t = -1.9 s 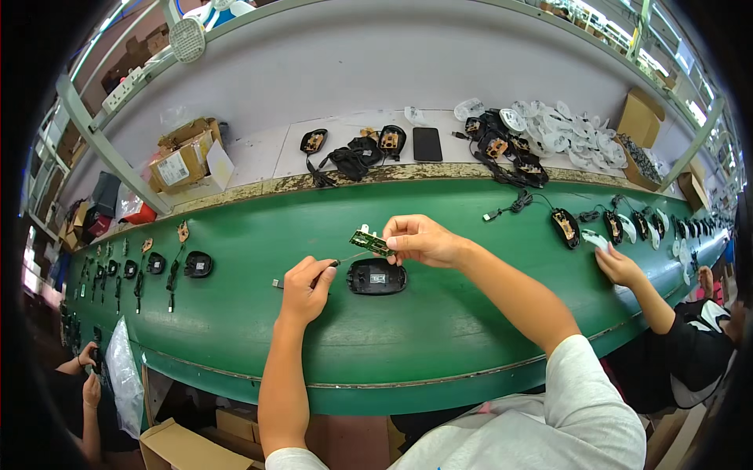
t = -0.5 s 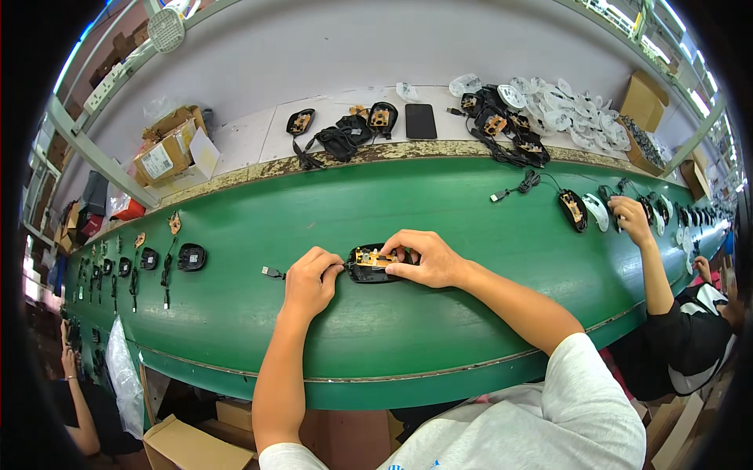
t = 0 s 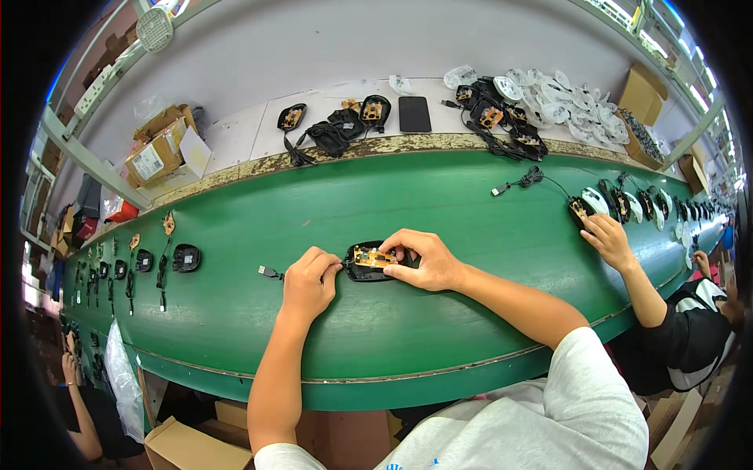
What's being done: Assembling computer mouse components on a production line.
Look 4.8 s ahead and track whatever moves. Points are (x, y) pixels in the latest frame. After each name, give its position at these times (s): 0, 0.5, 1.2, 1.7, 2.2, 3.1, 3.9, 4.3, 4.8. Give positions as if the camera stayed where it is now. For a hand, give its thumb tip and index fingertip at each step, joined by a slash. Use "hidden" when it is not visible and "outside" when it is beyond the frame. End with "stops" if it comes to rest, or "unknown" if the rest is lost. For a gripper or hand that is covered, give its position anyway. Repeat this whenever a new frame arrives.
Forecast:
mouse circuit board with USB cable: (373, 257) (376, 257) (381, 255) (387, 253) (392, 254) (410, 249) (388, 258) (395, 273) (399, 276)
black mouse bottom shell: (378, 263) (380, 260) (386, 257) (392, 257) (399, 257) (413, 255) (396, 277) (399, 276) (403, 276)
left hand: (332, 266)/(336, 263) (338, 265)/(340, 263) (341, 258)/(346, 256) (346, 257)/(350, 257) (355, 262)/(358, 247) (379, 270)/(381, 248) (380, 293)/(370, 247) (381, 296)/(372, 246) (386, 294)/(388, 256)
right hand: (391, 270)/(385, 253) (394, 266)/(388, 250) (400, 264)/(394, 248) (406, 262)/(399, 246) (412, 262)/(407, 246) (429, 259)/(423, 243) (411, 273)/(403, 258) (414, 280)/(409, 271) (423, 281)/(414, 273)

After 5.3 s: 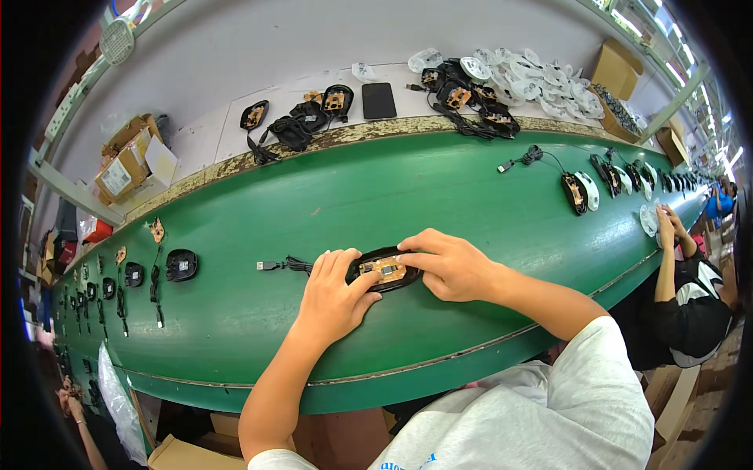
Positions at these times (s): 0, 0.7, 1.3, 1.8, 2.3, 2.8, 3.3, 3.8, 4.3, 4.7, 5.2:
mouse circuit board with USB cable: (384, 270) (386, 270) (386, 262) (472, 200) (509, 191) (534, 205) stops
black mouse bottom shell: (385, 270) (387, 271) (386, 265) (477, 204) (510, 196) (536, 207) stops
left hand: (376, 294)/(376, 274) (382, 282)/(383, 261) (393, 285)/(398, 259) (376, 262)/(383, 240) (389, 261)/(397, 241) (316, 275)/(322, 273) (309, 291)/(309, 297) (325, 320)/(319, 332) (338, 325)/(329, 338) (356, 324)/(347, 336) (353, 314)/(350, 324)
right hand: (426, 274)/(398, 264) (432, 268)/(414, 256) (429, 271)/(411, 248) (499, 216)/(502, 194) (523, 203)/(534, 188) (529, 238)/(525, 243) (517, 296)/(518, 303) (489, 306)/(487, 312) (488, 293)/(479, 291) (482, 291)/(480, 290) (474, 282)/(476, 284)

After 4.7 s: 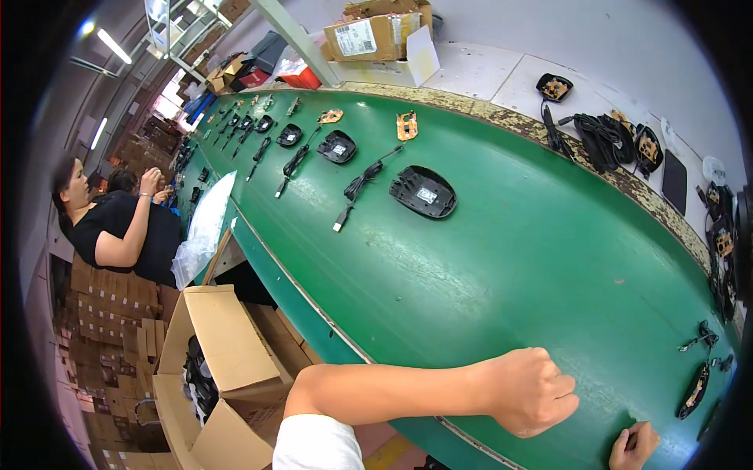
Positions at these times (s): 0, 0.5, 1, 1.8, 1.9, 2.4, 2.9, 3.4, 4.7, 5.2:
left hand: (554, 394)/(539, 403) (560, 379)/(549, 388) (569, 396)/(568, 397) (550, 369)/(547, 377) (566, 358)/(562, 367) (568, 318)/(579, 323) (586, 316)/(597, 322) (616, 321)/(616, 332) (625, 314)/(628, 324) (608, 338)/(611, 348)
right hand: (627, 431)/(627, 429) (630, 416)/(630, 421) (638, 398)/(638, 403) (639, 405)/(640, 408) (636, 403)/(638, 406) (649, 413)/(650, 416) (664, 417)/(667, 420) (680, 425)/(683, 431) (682, 412)/(688, 416) (672, 420)/(674, 429)

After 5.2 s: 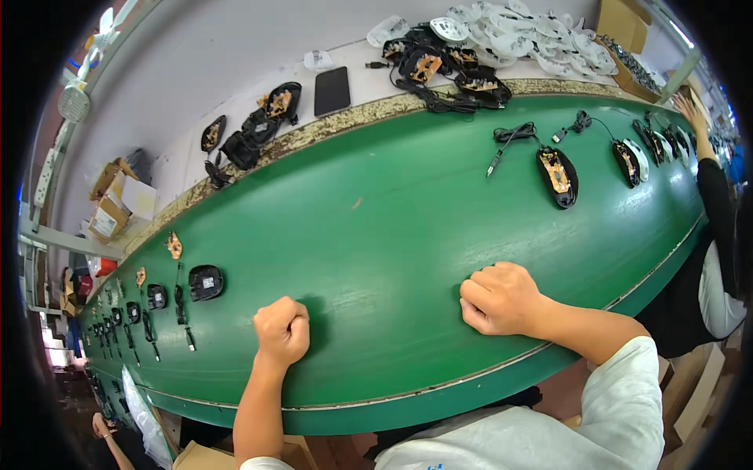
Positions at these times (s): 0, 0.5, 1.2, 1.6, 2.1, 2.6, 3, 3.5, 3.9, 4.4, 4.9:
mouse circuit board with USB cable: (174, 246) (174, 246) (174, 246) (174, 246) (186, 252) (204, 257) (205, 257) (205, 249) (181, 246) (213, 231) (223, 239)
left hand: (294, 321)/(301, 325) (303, 308)/(308, 308) (302, 319)/(306, 323) (297, 331)/(298, 335) (168, 306)/(165, 303) (185, 336)/(184, 334) (179, 336)/(177, 337) (180, 334)/(177, 334) (176, 332)/(173, 331) (182, 334)/(181, 328) (184, 333)/(183, 325)
right hand: (467, 295)/(477, 300) (456, 281)/(463, 282) (463, 294)/(472, 298) (458, 307)/(470, 311) (465, 303)/(477, 310) (438, 302)/(447, 311) (201, 297)/(188, 298) (175, 304)/(177, 286) (146, 326)/(148, 312) (160, 328)/(154, 312) (163, 329)/(157, 316)

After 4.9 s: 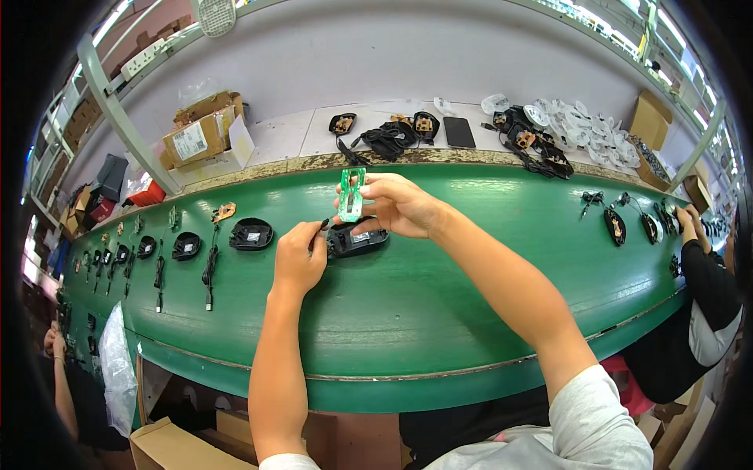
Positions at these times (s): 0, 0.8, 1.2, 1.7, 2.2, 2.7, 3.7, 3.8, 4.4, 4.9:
mouse circuit board with USB cable: (351, 195) (371, 216) (368, 213) (370, 221) (372, 223) (374, 222) (378, 223) (379, 222) (384, 220) (388, 216)
black mouse bottom shell: (358, 239) (358, 239) (358, 239) (375, 235) (380, 233) (385, 231) (392, 230) (393, 230) (399, 231) (405, 226)
left hand: (319, 237)/(324, 228) (323, 237)/(330, 228) (332, 235)/(337, 231) (335, 236)/(336, 233) (345, 228)/(347, 227) (357, 229)/(357, 225) (372, 226)/(371, 226) (373, 226)/(372, 226) (379, 229)/(379, 227) (398, 230)/(401, 217)
right hand: (363, 192)/(342, 185) (381, 214)/(368, 212) (383, 220)/(375, 202) (385, 227)/(378, 208) (396, 226)/(389, 208) (407, 221)/(400, 206) (420, 220)/(414, 206) (420, 220)/(414, 206) (424, 220)/(417, 205) (440, 214)/(431, 199)

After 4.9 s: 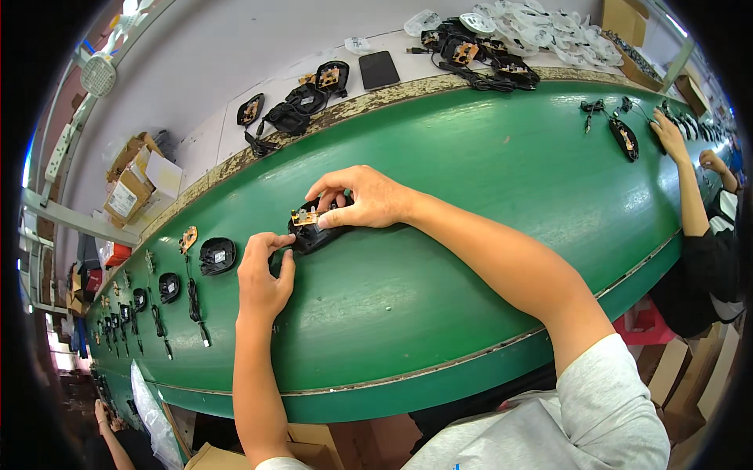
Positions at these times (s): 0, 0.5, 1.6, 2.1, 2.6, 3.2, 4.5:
mouse circuit board with USB cable: (307, 216) (316, 215) (336, 205) (336, 205) (344, 202) (327, 246) (339, 256)
black mouse bottom shell: (319, 228) (330, 224) (348, 213) (353, 215) (358, 217) (337, 255) (350, 259)
left hand: (288, 255)/(282, 243) (295, 253)/(288, 239) (299, 252)/(300, 223) (302, 250)/(305, 216) (310, 251)/(299, 214) (330, 282)/(298, 237) (341, 287)/(306, 240)
right hand: (325, 223)/(313, 204) (334, 221)/(322, 202) (357, 210)/(342, 191) unknown

